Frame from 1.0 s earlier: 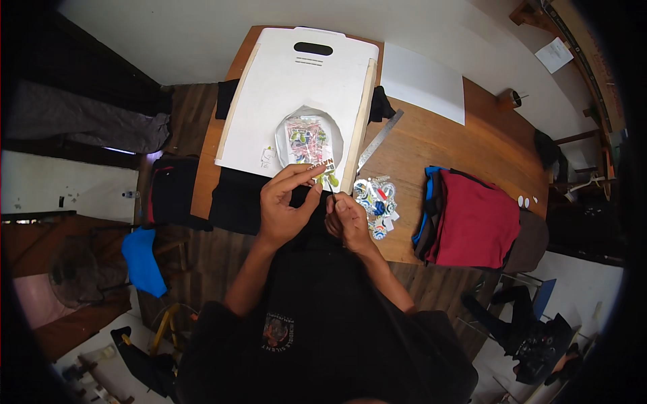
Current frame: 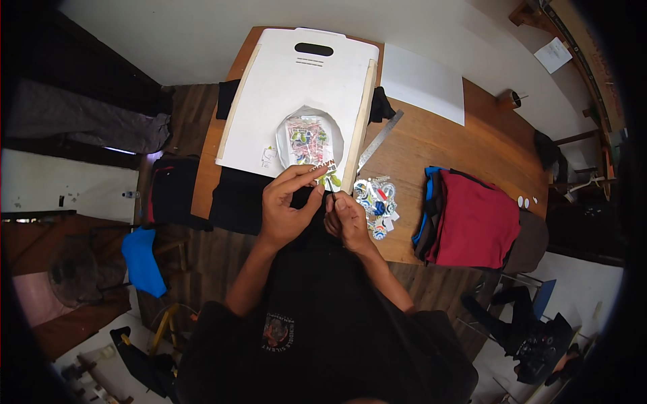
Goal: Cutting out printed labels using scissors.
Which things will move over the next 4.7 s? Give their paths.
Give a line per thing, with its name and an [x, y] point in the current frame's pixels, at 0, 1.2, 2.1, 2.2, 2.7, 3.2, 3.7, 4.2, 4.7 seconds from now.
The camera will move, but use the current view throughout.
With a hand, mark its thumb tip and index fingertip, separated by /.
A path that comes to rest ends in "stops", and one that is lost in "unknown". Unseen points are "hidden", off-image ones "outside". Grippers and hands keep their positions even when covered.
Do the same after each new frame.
green and white printed label: [328, 176] [328, 175] [328, 175] [328, 175] [326, 175] [323, 175] [309, 177] [308, 176] [314, 179]
small black scissors: [334, 196] hidden [333, 195] [333, 195] [332, 197] [350, 193] [329, 191] stops
left hand: [319, 185]/[322, 162] [320, 186]/[322, 162] [319, 185]/[322, 163] [319, 185]/[322, 163] [318, 184]/[320, 161] [318, 182]/[318, 165] [309, 179]/[303, 161] [305, 180]/[301, 170] [311, 183]/[309, 161]

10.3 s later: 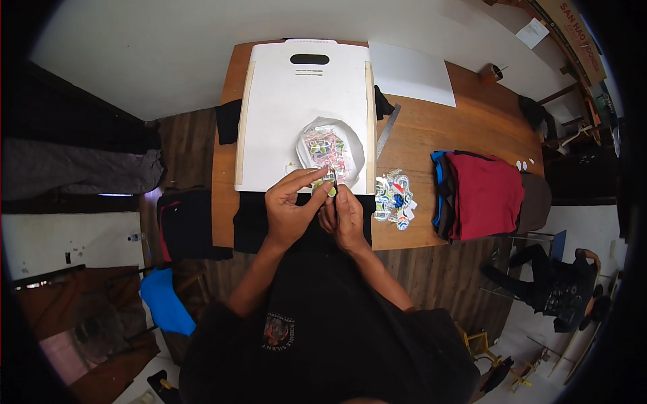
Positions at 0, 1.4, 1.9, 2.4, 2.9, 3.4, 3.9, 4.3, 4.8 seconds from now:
green and white printed label: [326, 183] hidden hidden [326, 183] [326, 184] [323, 183] [318, 173] stops
small black scissors: [337, 189] [336, 190] [336, 189] [336, 189] [338, 189] [353, 171] [342, 176] [344, 171] [334, 194]
right hand: [339, 189]/[322, 198] [339, 190]/[323, 201] [338, 190]/[322, 200] [339, 190]/[322, 199] [343, 190]/[324, 198] [334, 174]/[333, 170] [322, 183]/[322, 185] [333, 176]/[324, 177] [340, 196]/[319, 204]

